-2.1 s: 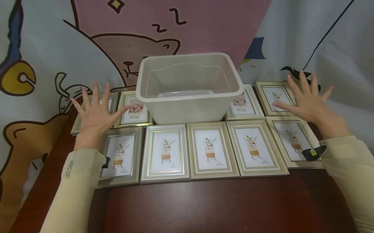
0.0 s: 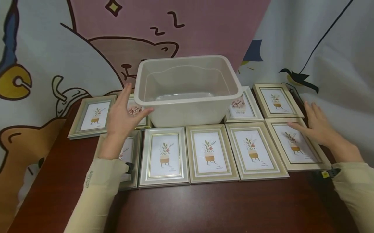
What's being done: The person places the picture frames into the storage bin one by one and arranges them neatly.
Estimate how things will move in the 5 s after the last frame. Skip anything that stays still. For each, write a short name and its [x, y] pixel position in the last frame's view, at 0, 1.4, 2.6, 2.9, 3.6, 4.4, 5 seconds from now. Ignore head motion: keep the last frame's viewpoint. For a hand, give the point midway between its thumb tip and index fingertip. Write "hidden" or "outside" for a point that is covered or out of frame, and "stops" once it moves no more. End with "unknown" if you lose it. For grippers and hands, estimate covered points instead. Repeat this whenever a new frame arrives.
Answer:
cream picture frame with plant print: [293, 144] [294, 144] [303, 143] [307, 140] [307, 116] [302, 86] [303, 63]
right hand: [303, 112] [306, 123] [316, 114] [325, 108] [350, 88] [357, 69] [359, 54]

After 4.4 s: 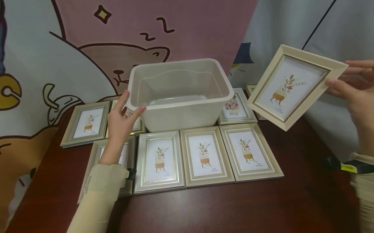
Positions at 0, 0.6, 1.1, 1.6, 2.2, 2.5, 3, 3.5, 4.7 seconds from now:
cream picture frame with plant print: [289, 87] [289, 64] [283, 49] [271, 41] [252, 42] [242, 44] [230, 53] [223, 63] [215, 83]
right hand: [340, 69] [341, 54] [338, 39] [329, 25] [306, 24] [292, 28] [271, 40] [259, 51] [235, 78]

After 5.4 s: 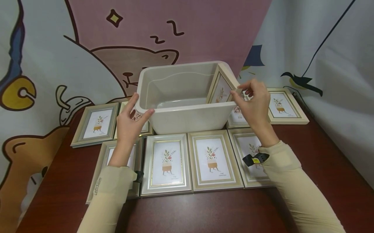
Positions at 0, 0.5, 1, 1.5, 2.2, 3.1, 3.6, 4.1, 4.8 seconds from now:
right hand: [241, 88] [241, 91] [246, 93] [260, 97] [272, 106] [278, 116] [277, 122] [275, 129] [272, 135]

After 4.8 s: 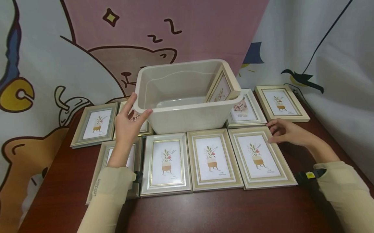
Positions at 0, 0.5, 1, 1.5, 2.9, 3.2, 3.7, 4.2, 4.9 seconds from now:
beige and white picture frame with plant print: [258, 157] [259, 158] [263, 157] [270, 151] [263, 87] [247, 63] [223, 44] [216, 50] [211, 73]
right hand: [273, 133] [273, 135] [280, 129] [299, 122] [319, 58] [309, 42] [281, 29] [262, 42] [240, 68]

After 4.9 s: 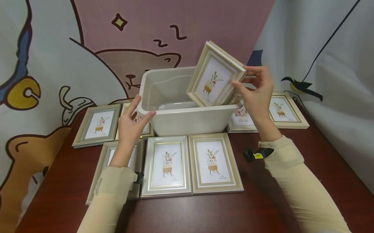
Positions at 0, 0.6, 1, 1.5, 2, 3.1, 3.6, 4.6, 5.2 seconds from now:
beige and white picture frame with plant print: [214, 78] [219, 84] [219, 90] stops
right hand: [242, 74] [237, 84] [235, 89] [234, 92] [235, 92] [250, 106] [248, 114] [238, 127] [231, 138]

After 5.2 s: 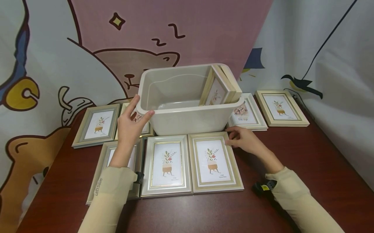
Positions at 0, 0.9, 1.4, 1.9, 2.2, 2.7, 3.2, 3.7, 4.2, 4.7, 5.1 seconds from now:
beige and white picture frame with plant print: [214, 161] [215, 161] [217, 154] [219, 143] [221, 131] [225, 111] [226, 95] [219, 64] [217, 56] [221, 62] [215, 73]
right hand: [230, 137] [234, 133] [243, 127] [250, 115] [257, 105] [269, 86] [274, 69] [277, 49] [266, 50] [261, 55] [244, 67]

